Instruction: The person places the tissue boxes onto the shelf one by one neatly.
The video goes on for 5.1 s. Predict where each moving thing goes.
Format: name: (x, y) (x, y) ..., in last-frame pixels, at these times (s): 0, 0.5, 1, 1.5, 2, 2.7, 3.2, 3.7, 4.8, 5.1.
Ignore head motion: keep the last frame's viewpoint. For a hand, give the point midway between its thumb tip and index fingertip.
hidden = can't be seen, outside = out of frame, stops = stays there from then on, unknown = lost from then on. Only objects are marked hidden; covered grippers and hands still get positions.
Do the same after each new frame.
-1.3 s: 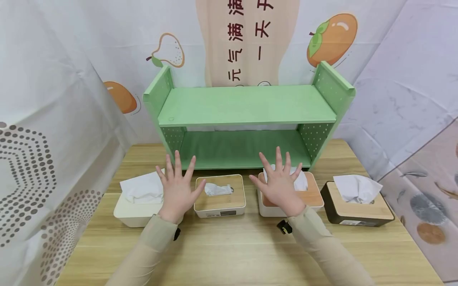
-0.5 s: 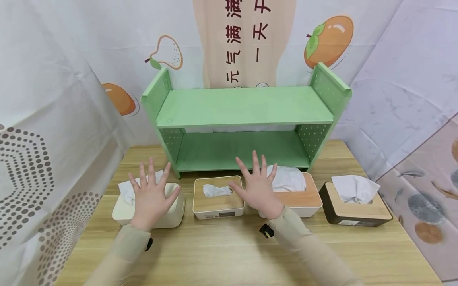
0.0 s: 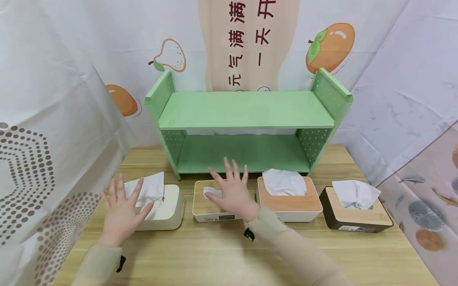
cream tissue box: (150, 207) (150, 207) (150, 207) (146, 208) (145, 208) (140, 193) (148, 181) (163, 168) (207, 125) (209, 121)
left hand: (144, 191) (123, 204) (124, 210) (128, 212) (127, 214) (121, 205) (129, 193) (142, 181) (189, 127) (192, 124)

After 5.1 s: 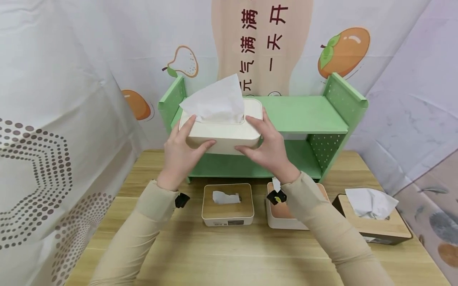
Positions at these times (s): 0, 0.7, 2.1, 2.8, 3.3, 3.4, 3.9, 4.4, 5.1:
cream tissue box: (220, 126) (220, 114) (219, 100) stops
left hand: (203, 128) (203, 110) (200, 92) (199, 87) (200, 96) (201, 100) (206, 131) (214, 162) (212, 184)
right hand: (241, 132) (239, 114) (234, 94) (235, 93) (238, 97) (239, 101) (239, 129) (238, 160) (235, 190)

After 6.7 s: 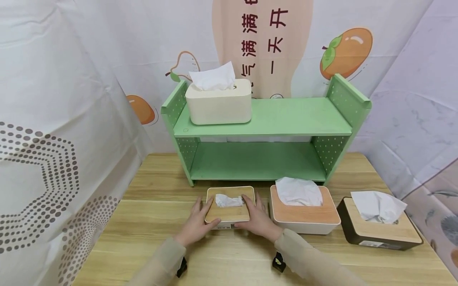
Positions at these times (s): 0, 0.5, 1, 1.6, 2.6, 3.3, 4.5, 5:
small white tissue box with bamboo lid: (230, 208) (230, 208) (230, 208) (228, 200) (234, 171) (255, 148) (291, 126) (294, 120)
left hand: (215, 209) (215, 210) (215, 210) (212, 203) (214, 179) (232, 158) (270, 133) (274, 126)
right hand: (237, 212) (237, 212) (237, 211) (235, 204) (244, 180) (267, 160) (305, 132) (308, 123)

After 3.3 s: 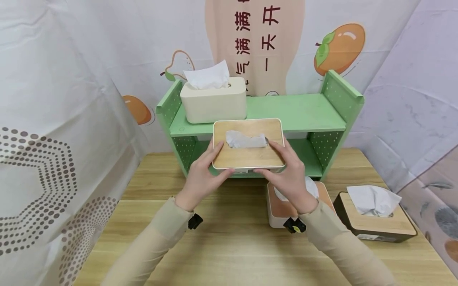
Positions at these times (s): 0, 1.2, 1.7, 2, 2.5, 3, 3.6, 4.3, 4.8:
small white tissue box with bamboo lid: (248, 146) (283, 124) (287, 117) (287, 115) (287, 108) (287, 103) stops
left hand: (226, 156) (263, 131) (268, 124) (269, 117) (270, 109) (269, 103) (268, 101) (269, 102) (272, 106)
right hand: (261, 157) (298, 129) (301, 120) (301, 113) (303, 106) (304, 101) stops

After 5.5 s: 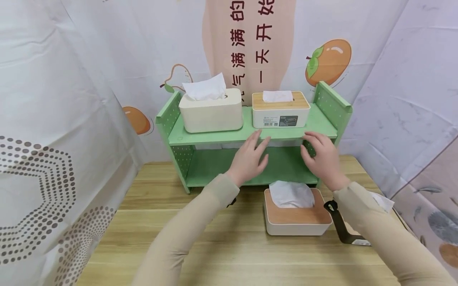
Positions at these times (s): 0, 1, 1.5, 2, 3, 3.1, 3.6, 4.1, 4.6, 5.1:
white tissue box with orange-brown lid: (297, 211) (297, 211) (297, 211) (296, 211) (296, 210) (296, 211) (296, 210) (295, 209) (284, 202) (261, 193)
left hand: (268, 146) (263, 187) (270, 202) (276, 212) (276, 212) (276, 212) (277, 212) (276, 211) (264, 205) (240, 198)
right hand: (303, 141) (308, 186) (313, 194) (311, 203) (312, 208) (313, 209) (313, 209) (313, 208) (302, 202) (278, 196)

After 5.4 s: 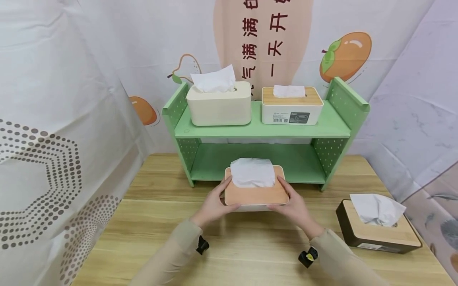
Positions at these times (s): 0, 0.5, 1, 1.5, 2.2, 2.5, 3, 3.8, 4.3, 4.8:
white tissue box with orange-brown lid: (255, 188) (240, 183) (228, 179) (223, 174) (220, 167) (220, 164) (220, 164) (219, 164) (218, 159) (217, 154)
left hand: (234, 191) (220, 187) (208, 183) (203, 175) (201, 168) (201, 166) (199, 168) (207, 192) (211, 187) (211, 179)
right hand: (272, 192) (254, 186) (243, 181) (236, 173) (232, 164) (232, 162) (235, 165) (239, 191) (236, 186) (233, 181)

